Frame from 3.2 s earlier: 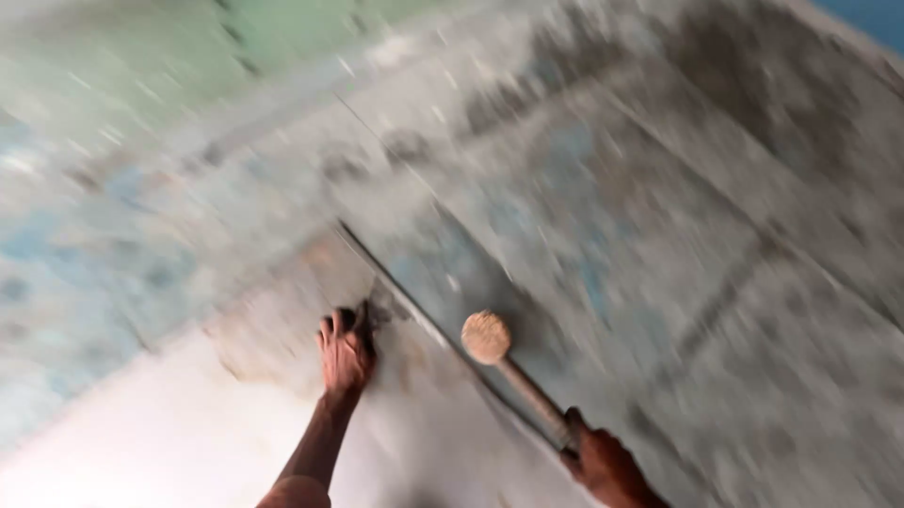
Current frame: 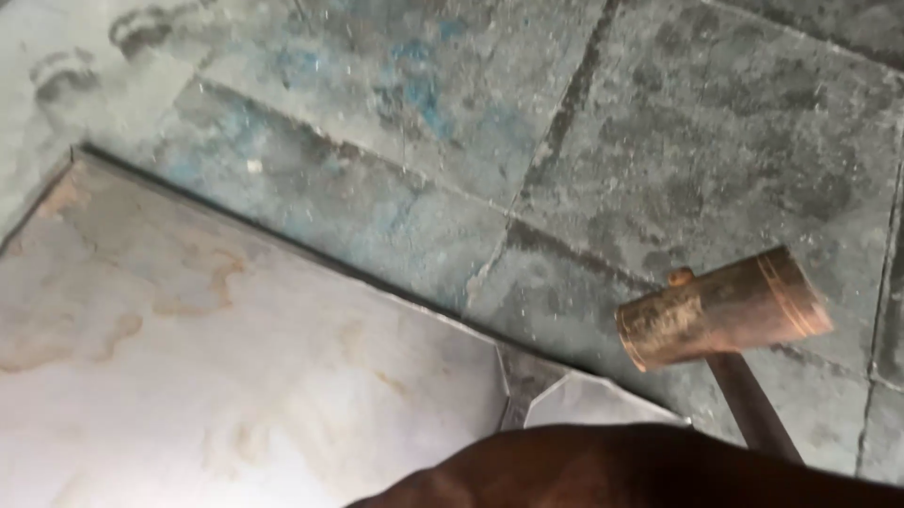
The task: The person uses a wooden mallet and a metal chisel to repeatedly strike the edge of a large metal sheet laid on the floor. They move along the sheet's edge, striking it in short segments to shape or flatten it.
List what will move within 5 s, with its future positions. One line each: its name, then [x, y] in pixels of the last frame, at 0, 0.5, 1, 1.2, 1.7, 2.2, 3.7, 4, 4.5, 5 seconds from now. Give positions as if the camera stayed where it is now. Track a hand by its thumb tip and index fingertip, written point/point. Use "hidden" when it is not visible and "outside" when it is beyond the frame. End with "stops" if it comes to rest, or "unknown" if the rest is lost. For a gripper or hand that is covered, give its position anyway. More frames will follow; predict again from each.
wooden mallet: hidden [703, 310] [724, 291] [729, 259] [708, 306] [818, 333] [575, 343] [587, 355] [726, 282] [667, 389]
wide flared metal chisel: [523, 384] [523, 384] [523, 384] [516, 364] [574, 390] [611, 407] [611, 428] [554, 396] [581, 396] [601, 411]

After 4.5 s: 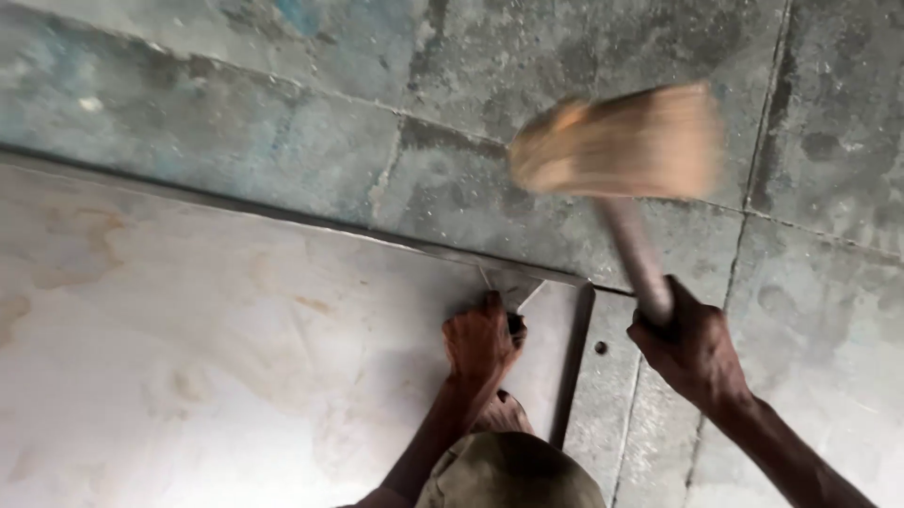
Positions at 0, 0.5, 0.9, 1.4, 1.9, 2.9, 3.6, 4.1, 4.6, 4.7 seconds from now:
wooden mallet: [619, 167] [575, 275] [622, 233] [619, 280] [541, 198] [497, 188] [377, 142] [337, 185] [270, 45] [304, 82]
wide flared metal chisel: [511, 296] [531, 305] [552, 303] [553, 301] [476, 290] [405, 273] [364, 259] [301, 238] [254, 230] [243, 231]
left hand: [522, 323]/[497, 312] [543, 326]/[517, 322] [558, 330]/[530, 311] [566, 324]/[538, 323] [486, 317]/[458, 295] [408, 294]/[383, 275] [367, 281]/[343, 265] [312, 264]/[288, 253] [266, 261]/[240, 244] [255, 253]/[225, 251]
right hand: [631, 331]/[636, 315] [644, 359]/[657, 344] [662, 370]/[668, 354] [679, 382]/[693, 367] [599, 348]/[608, 312] [552, 319]/[557, 293] [479, 285]/[485, 259] [414, 254]/[429, 239] [389, 246]/[405, 221] [355, 241]/[367, 224]

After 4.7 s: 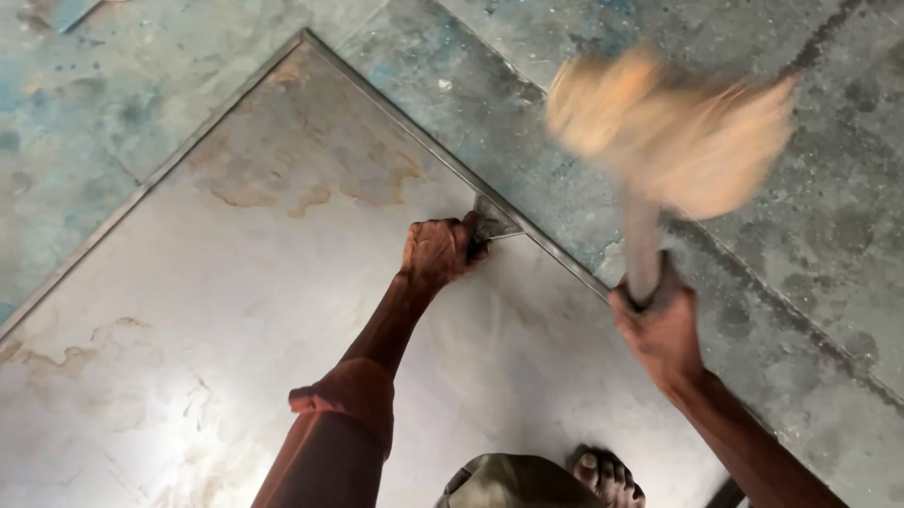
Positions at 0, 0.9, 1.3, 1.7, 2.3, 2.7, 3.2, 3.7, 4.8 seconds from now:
wooden mallet: [661, 152] [575, 68] [482, 146] [544, 214] [631, 223] [617, 261] [776, 242] [649, 315] [691, 344]
wide flared metal chisel: [489, 226] [459, 201] [453, 197] [515, 251] [535, 263] [564, 291] [597, 324] [594, 325] [569, 382]
left hand: [490, 247]/[464, 233] [460, 230]/[444, 203] [445, 215]/[428, 198] [508, 270]/[492, 243] [534, 288]/[515, 260] [561, 310]/[544, 275] [589, 342]/[571, 312] [594, 351]/[579, 316] [555, 322]/[521, 248]
right hand: [617, 287]/[628, 278] [590, 256]/[608, 237] [563, 236]/[584, 216] [626, 307]/[641, 294] [664, 332]/[683, 324] [673, 359]/[691, 342] [725, 396]/[750, 392] [715, 413]/[741, 398] [745, 469]/[759, 441]

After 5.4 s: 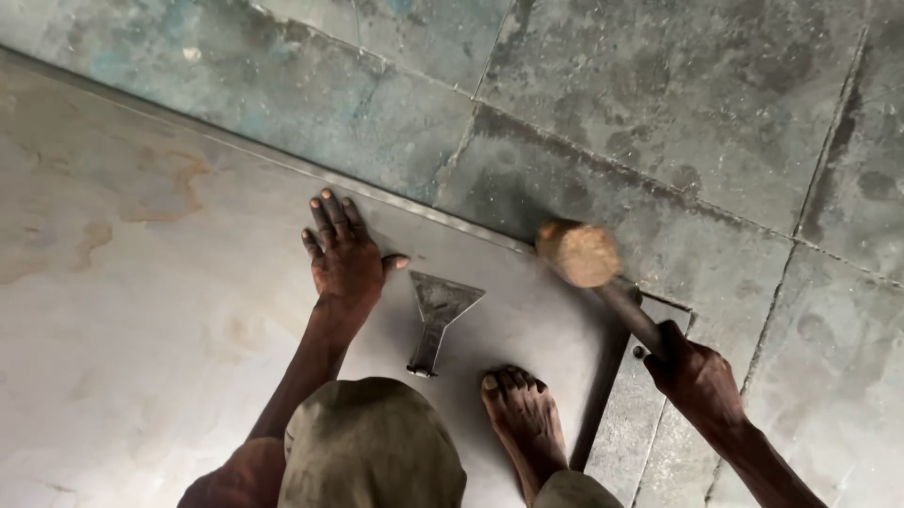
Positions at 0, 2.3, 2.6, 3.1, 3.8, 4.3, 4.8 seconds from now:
wooden mallet: [588, 264] [722, 454] outside outside [661, 445] [687, 305] outside
wide flared metal chisel: [438, 310] [485, 307] [576, 375] stops
left hand: [405, 259]/[343, 198] [460, 294]/[504, 255] [539, 377]/[562, 352] [641, 239]/[643, 203] [637, 249]/[647, 213] [636, 244]/[643, 207] [538, 389]/[547, 352]
right hand: [645, 353]/[660, 338] outside outside outside [544, 473]/[575, 475] [580, 416]/[600, 418] outside

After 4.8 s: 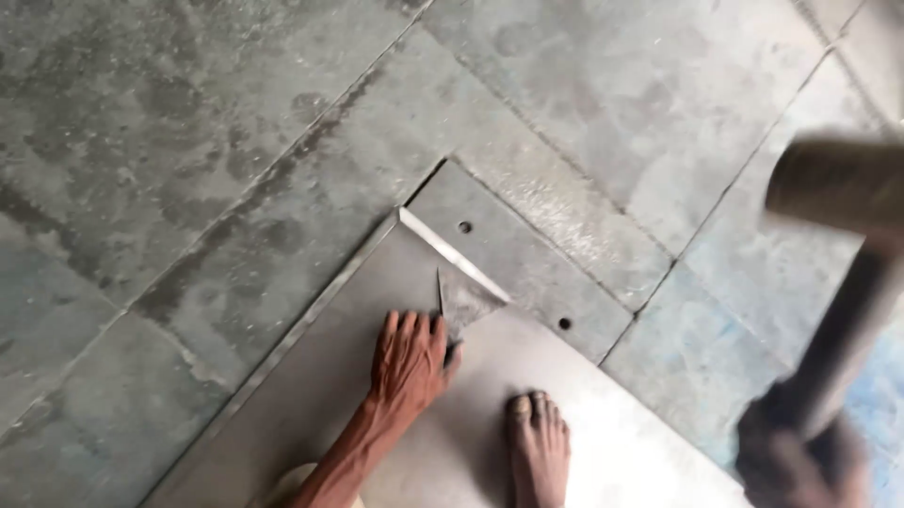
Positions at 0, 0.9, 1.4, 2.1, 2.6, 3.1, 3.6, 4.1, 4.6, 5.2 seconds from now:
wooden mallet: [850, 212] [611, 366] [597, 275] [550, 238] [659, 384] [713, 412] [626, 346] [610, 347] [630, 312] [592, 254]
wide flared metal chisel: [460, 305] [556, 370] [552, 380] [552, 380] [561, 378] [551, 366] [541, 358] [515, 337] [491, 316] [463, 295]
left hand: [465, 338]/[438, 310] [541, 385]/[519, 350] [416, 282]/[386, 239] [449, 317]/[425, 270] [553, 405]/[537, 370] [550, 401]/[529, 357] [533, 388]/[512, 346] [517, 372]/[496, 338] [494, 350]/[473, 318] [466, 327]/[449, 288]
right hand: [723, 434]/[730, 411] [652, 490]/[662, 470] [599, 448]/[615, 429] [590, 414]/[600, 378] outside/[671, 507] [649, 496]/[660, 490] [637, 480]/[652, 463] [629, 448]/[644, 437] [619, 432]/[635, 418] [603, 400]/[620, 388]

